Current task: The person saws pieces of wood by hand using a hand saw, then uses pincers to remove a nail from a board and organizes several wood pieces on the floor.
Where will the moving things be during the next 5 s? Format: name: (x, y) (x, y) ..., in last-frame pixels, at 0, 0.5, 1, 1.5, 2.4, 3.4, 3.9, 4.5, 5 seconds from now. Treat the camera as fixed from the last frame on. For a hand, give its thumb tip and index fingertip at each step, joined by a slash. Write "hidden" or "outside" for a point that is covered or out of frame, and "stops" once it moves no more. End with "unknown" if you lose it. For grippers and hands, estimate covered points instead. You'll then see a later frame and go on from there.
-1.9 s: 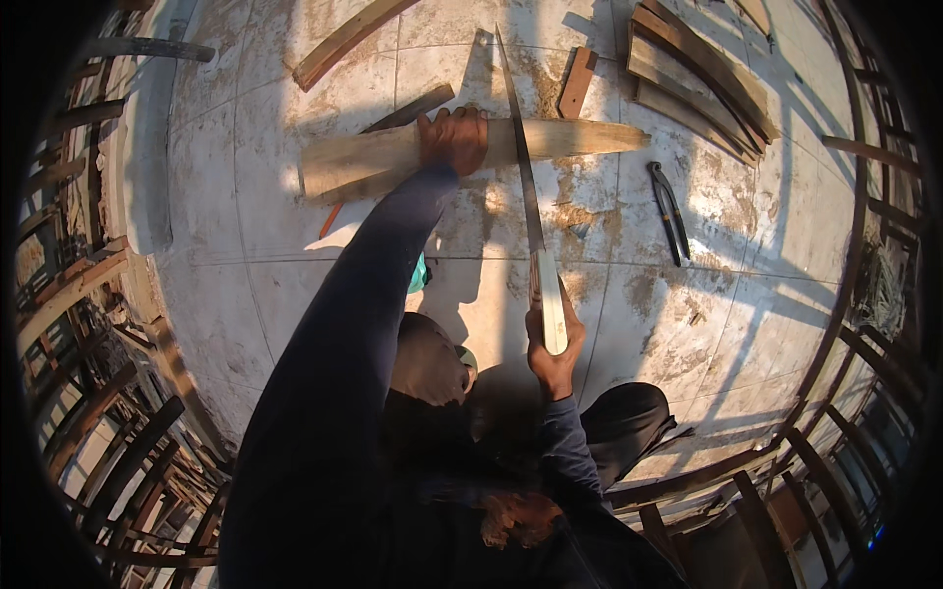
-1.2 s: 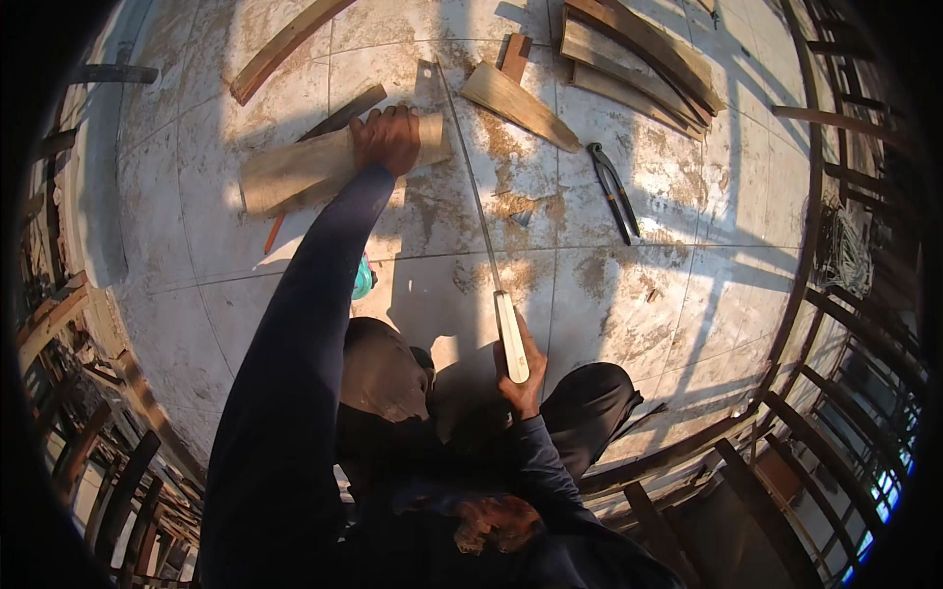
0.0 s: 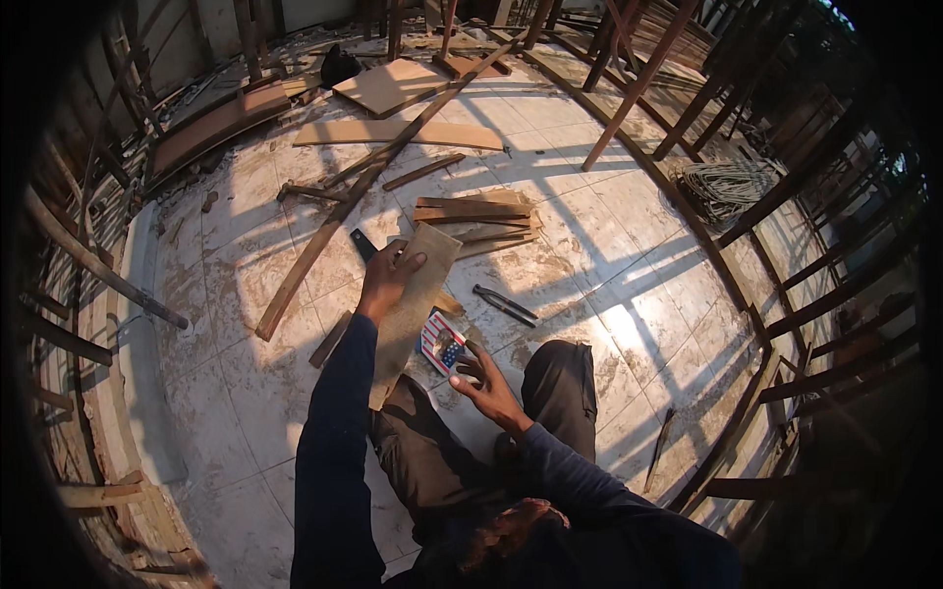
wide pale wooden board: (410, 306) (451, 316) (473, 217) (469, 204) stops
tapered pale wood offcut: (448, 302) (448, 302) (448, 302) (448, 302) (448, 302) (404, 287) (271, 277) hidden hidden
short dark wood strip: (330, 340) (330, 340) (330, 340) (330, 340) (334, 342) (370, 322) (263, 302) hidden hidden
small reddish-brown wood piece: (408, 265) (408, 265) (408, 265) (408, 265) (408, 265) (408, 265) (408, 265) (405, 266) (418, 293)
left hand: (424, 256)/(419, 249) (285, 394)/(275, 381) (404, 574)/(406, 575) (344, 479)/(336, 477) (343, 358)/(332, 353) (373, 325)/(375, 325) (265, 255)/(271, 257) (426, 288)/(415, 267) (417, 290)/(414, 282)
right hand: (454, 378)/(469, 343) (469, 309)/(458, 318) (478, 213)/(470, 218) (494, 343)/(498, 325) (463, 320)/(470, 307) (430, 312)/(429, 309) (421, 342)/(422, 331) (484, 351)/(504, 324) (477, 346)/(499, 325)

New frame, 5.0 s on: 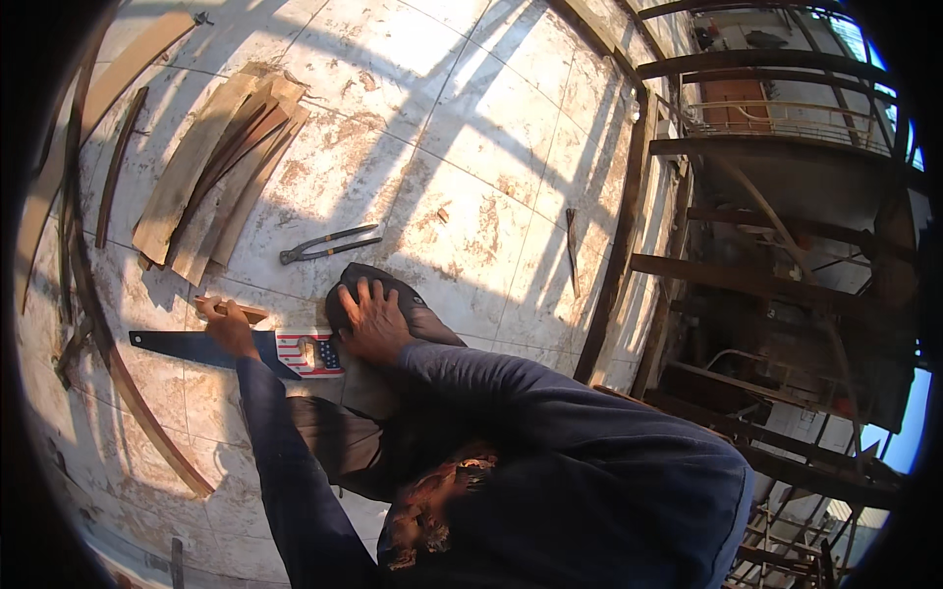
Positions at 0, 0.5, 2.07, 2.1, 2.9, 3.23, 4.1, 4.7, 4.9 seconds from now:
small reddish-brown wood piece: (233, 309) (113, 483) hidden hidden hidden hidden hidden hidden hidden
reddish-brown wooden slat: (116, 165) (116, 165) (119, 167) (119, 169) (178, 185) stops
long narrow wooden batten: (65, 243) (65, 243) (65, 243) (65, 243) (65, 243) (65, 243) (71, 229) (91, 299) (196, 345)
left hand: (229, 304)/(218, 296) (149, 513)/(145, 500) (124, 239)/(106, 222) (125, 240)/(108, 223) (181, 265)/(157, 242) (209, 383)/(178, 415) (247, 384)/(199, 412) (221, 392)/(183, 408) (210, 446)/(188, 461)
right hand: (347, 333)/(347, 286) (348, 322)/(347, 275) (329, 318)/(338, 289) (329, 317)/(338, 290) (338, 310)/(342, 279) (286, 329)/(278, 319) (80, 198)/(71, 186) (109, 239)/(94, 233) (226, 307)/(218, 299)

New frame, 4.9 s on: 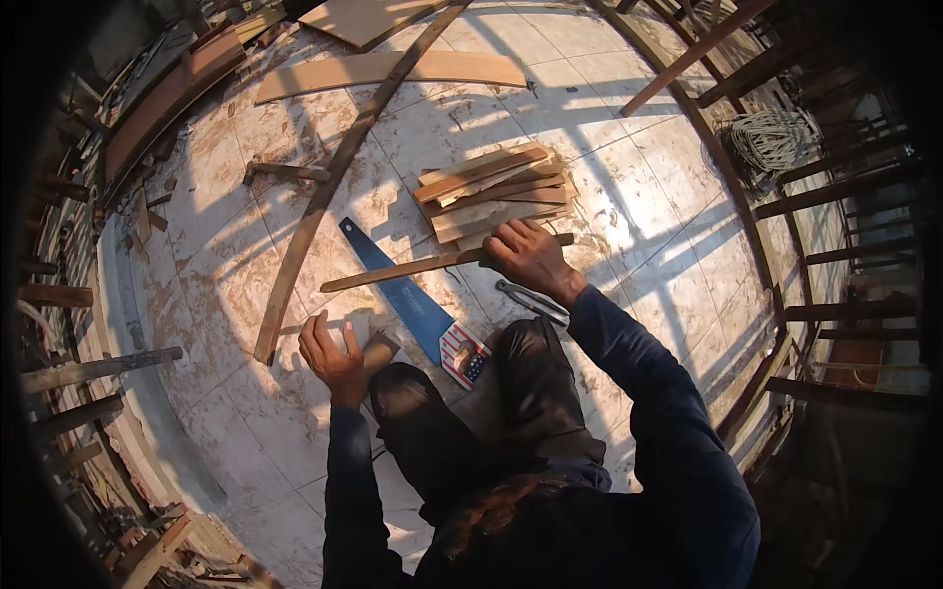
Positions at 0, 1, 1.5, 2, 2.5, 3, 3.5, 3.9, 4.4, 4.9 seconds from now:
long narrow wooden batten: (446, 261) (367, 346) (377, 315) (372, 322) (433, 349) (455, 374) (473, 388) (386, 423) (322, 370) (362, 361)
metal pincers: (530, 302) (520, 298) (518, 299) (553, 308) (539, 437) (533, 438) (535, 459) (522, 473) (502, 385) (552, 427)
left hand: (350, 326)/(322, 315) (396, 395)/(389, 381) (412, 407)/(385, 382) (411, 413)/(387, 384) (442, 436)/(419, 398) (440, 460)/(431, 422) (466, 483)/(455, 443) (436, 480)/(442, 471) (389, 470)/(348, 457) (384, 465)/(365, 459)
right hand: (494, 261)/(499, 251) (539, 310)/(537, 302) (535, 309)/(533, 301) (556, 328)/(555, 321) (567, 457)/(551, 445) (561, 449)/(546, 441) (562, 478)/(544, 479) (531, 515)/(511, 505) (524, 424)/(495, 392) (575, 463)/(532, 420)

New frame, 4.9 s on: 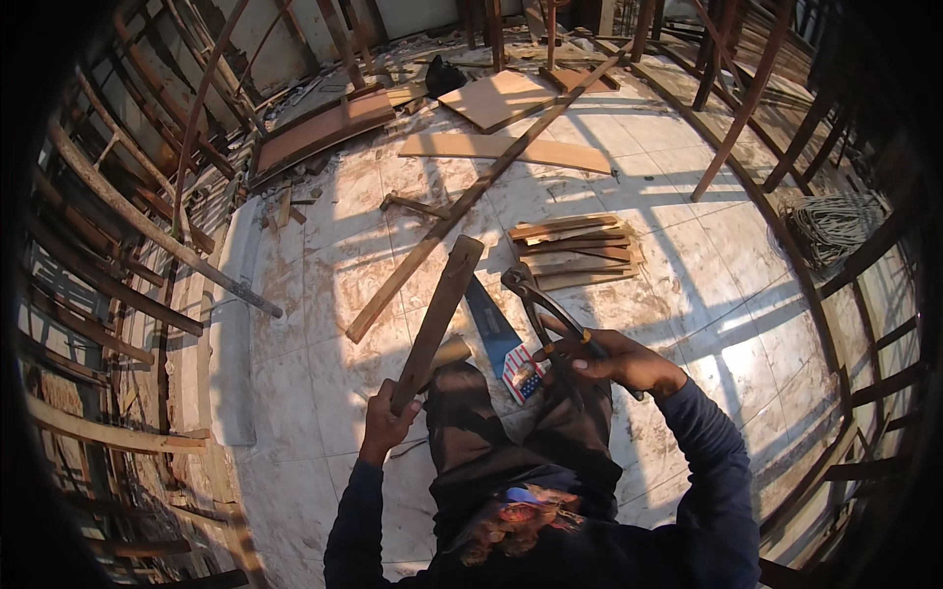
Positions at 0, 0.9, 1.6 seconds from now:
long narrow wooden batten: (438, 321) (459, 318) (459, 320)
metal pincers: (554, 317) (561, 291) (573, 305)
left hand: (421, 400)/(408, 393) (433, 389)/(419, 365) (425, 391)/(433, 376)
right hand: (573, 368)/(546, 333) (593, 327)/(590, 289) (582, 346)/(566, 330)

